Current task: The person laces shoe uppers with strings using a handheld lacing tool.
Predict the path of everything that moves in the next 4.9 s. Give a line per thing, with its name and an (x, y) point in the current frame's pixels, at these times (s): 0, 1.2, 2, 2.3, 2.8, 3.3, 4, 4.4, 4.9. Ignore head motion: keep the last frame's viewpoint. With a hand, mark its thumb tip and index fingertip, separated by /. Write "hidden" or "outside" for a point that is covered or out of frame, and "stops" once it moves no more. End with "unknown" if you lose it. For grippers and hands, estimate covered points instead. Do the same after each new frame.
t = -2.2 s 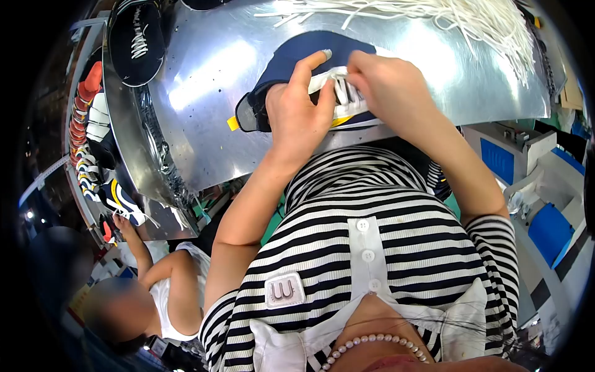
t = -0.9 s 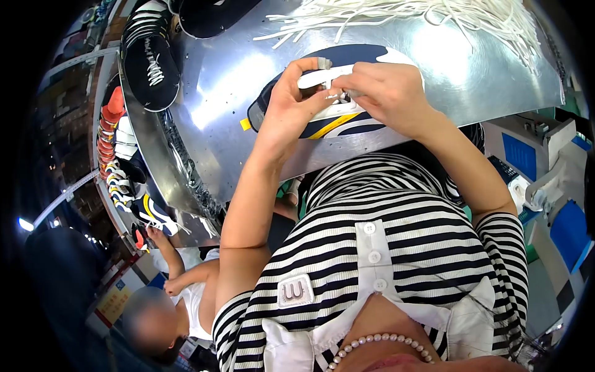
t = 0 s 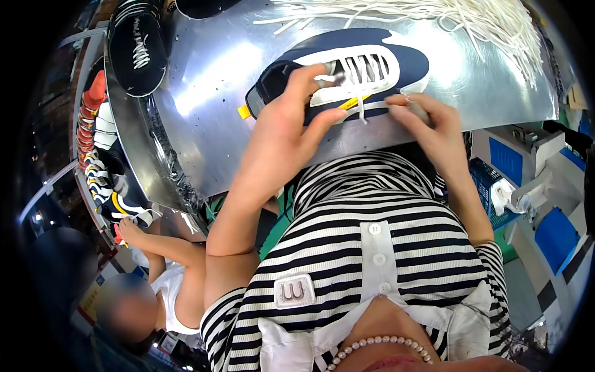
navy and white shoe upper: (337, 76) (340, 72) (344, 72) (347, 72) (346, 73) (351, 77) (356, 74) (356, 78) (350, 75)
handheld lacing hook tool: (416, 109) (395, 107) (397, 107) (396, 106) (394, 105) (406, 112) (412, 108) (405, 91) (396, 91)
white shoelace: (361, 74) (366, 67) (368, 69) (371, 70) (370, 72) (378, 76) (382, 74) (382, 80) (376, 73)
left hand: (336, 112)/(323, 73) (353, 101)/(343, 83) (354, 99)/(341, 83) (357, 100)/(346, 84) (356, 102)/(348, 85) (357, 100)/(352, 82) (364, 102)/(357, 83) stops
right hand: (392, 112)/(389, 103) (376, 105)/(382, 103) (384, 106)/(388, 108) (385, 104)/(388, 108) (381, 103)/(388, 107) (396, 112)/(400, 115) (387, 116)/(386, 99) (380, 92)/(380, 94) (370, 86)/(372, 88)

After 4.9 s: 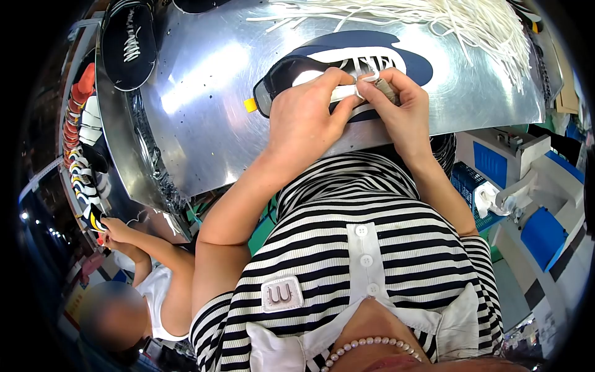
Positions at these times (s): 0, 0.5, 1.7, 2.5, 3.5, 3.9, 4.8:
navy and white shoe upper: (340, 73) (341, 71) (338, 73) (348, 88) (347, 93) (337, 95) (127, 56)
handheld lacing hook tool: (385, 90) (386, 88) (381, 97) (412, 50) (396, 70) (413, 72) (355, 15)
white shoelace: (365, 73) (365, 71) (364, 74) (375, 86) (367, 92) (370, 92) (121, 55)
left hand: (356, 100)/(344, 83) (358, 97)/(345, 83) (356, 106)/(357, 91) (356, 138)/(335, 122) (338, 95)/(339, 91) (282, 159)/(263, 140) (138, 32)/(134, 19)
right hand: (360, 84)/(361, 87) (358, 85)/(363, 90) (361, 96)/(368, 97) (394, 49)/(393, 46) (394, 76)/(393, 70) (394, 68)/(399, 65) (340, 19)/outside

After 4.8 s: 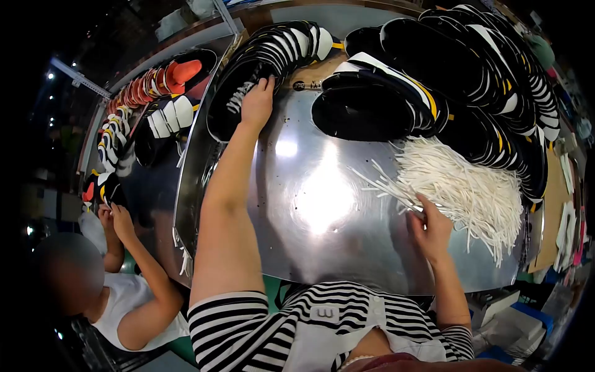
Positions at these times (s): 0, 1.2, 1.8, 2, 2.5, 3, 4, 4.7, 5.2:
navy and white shoe upper: (367, 110) (349, 237) (352, 238) (374, 233) (368, 240) (367, 241) (349, 226) (360, 224) (365, 244)
handheld lacing hook tool: (420, 217) hidden (392, 230) (409, 232) (402, 251) (402, 261) hidden (385, 311) (408, 237)
white shoelace: hidden (543, 315) (370, 260) (379, 261) (382, 273) (381, 272) (360, 265) (378, 241) (390, 251)
left hand: (266, 95)/(271, 78) (354, 249)/(357, 237) (372, 213)/(372, 225) (378, 210)/(385, 216) (383, 240)/(385, 237) (383, 246)/(380, 245) (368, 243)/(364, 235) (368, 217)/(369, 200) (367, 253)/(367, 239)
right hand: (411, 213)/(416, 196) (541, 340)/(544, 331) (384, 225)/(381, 224) (399, 228)/(396, 223) (389, 248)/(386, 249) (397, 258)/(398, 255) (401, 231)/(408, 218) (376, 312)/(379, 309) (392, 240)/(394, 230)

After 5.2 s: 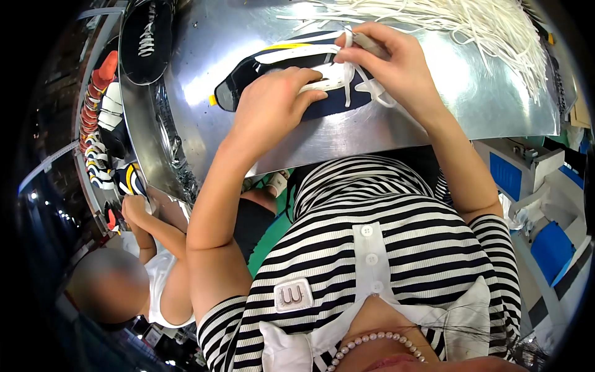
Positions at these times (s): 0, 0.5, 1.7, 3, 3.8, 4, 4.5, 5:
navy and white shoe upper: (302, 76) (309, 71) (314, 83) (297, 89) (301, 105) (302, 98) (299, 81) (380, 66)
handheld lacing hook tool: (369, 45) (383, 51) (367, 97) (391, 61) (399, 85) (397, 77) (403, 57) hidden
white shoelace: (351, 74) (335, 53) (340, 68) (337, 132) (340, 135) (338, 124) (256, 83) hidden
left hand: (323, 91)/(317, 75) (341, 69)/(324, 71) (325, 95)/(336, 88) (298, 80)/(300, 71) (302, 95)/(300, 91) (316, 86)/(319, 87) (178, 97)/(178, 97) (408, 129)/(393, 134)
right hand: (343, 55)/(342, 44) (365, 55)/(365, 52) (369, 103)/(372, 93) (358, 71)/(383, 62) (363, 92)/(387, 84) (364, 86)/(386, 78) (373, 58)/(390, 57) (416, 67)/(416, 66)

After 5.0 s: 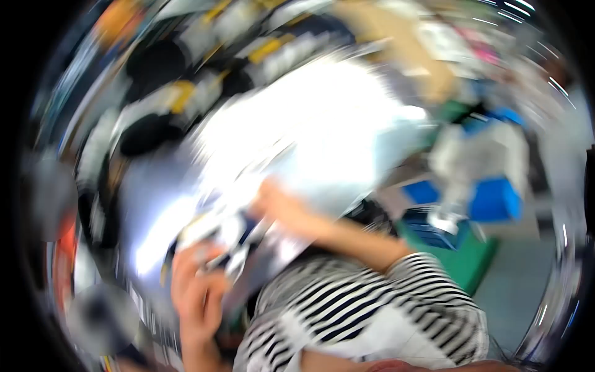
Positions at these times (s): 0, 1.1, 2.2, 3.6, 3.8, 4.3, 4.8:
navy and white shoe upper: (216, 237) (194, 264) (192, 261) (198, 274) (200, 283) (197, 258) (201, 262)
handheld lacing hook tool: hidden (225, 218) (226, 240) hidden (212, 228) (231, 257) (236, 259)
white shoelace: hidden (217, 242) (218, 259) (170, 290) (216, 275) (206, 256) (213, 264)
left hand: (218, 272)/(218, 278) (189, 267)/(184, 267) (203, 252)/(201, 253) (158, 320)/(145, 314) (214, 297)/(207, 297) (209, 267)/(196, 264) (216, 273)/(206, 272)
right hand: (247, 210)/(250, 207) (211, 233)/(209, 218) (216, 248)/(215, 242) (201, 238)/(200, 240) (211, 236)/(210, 225) (226, 263)/(227, 256) (232, 265)/(233, 257)

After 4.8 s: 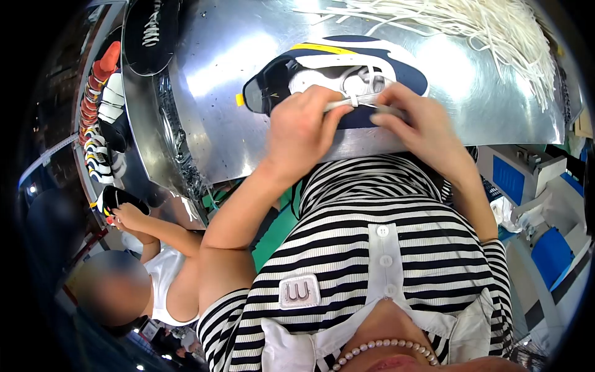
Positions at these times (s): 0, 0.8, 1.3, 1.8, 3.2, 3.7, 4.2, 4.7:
navy and white shoe upper: (337, 82) (338, 90) (318, 100) (331, 99) (341, 60) (327, 59) (344, 61) (351, 60)
handheld lacing hook tool: (389, 111) (401, 27) (374, 72) hidden (422, 105) (395, 157) (416, 62) (412, 67)
white shoelace: (353, 95) (364, 83) (353, 105) (338, 94) (368, 69) (388, 91) (375, 64) (387, 56)
left hand: (348, 108)/(336, 99) (353, 123)/(338, 93) (336, 89)/(311, 65) (338, 96)/(324, 70) (364, 88)/(354, 70) (366, 84)/(362, 66) (363, 77)/(357, 72) (378, 85)/(362, 66)
right hand: (379, 114)/(384, 105) (371, 33)/(363, 20) (354, 73)/(356, 57) (347, 91)/(356, 82) (398, 102)/(402, 87) (381, 169)/(379, 163) (394, 62)/(393, 54) (393, 61)/(398, 50)

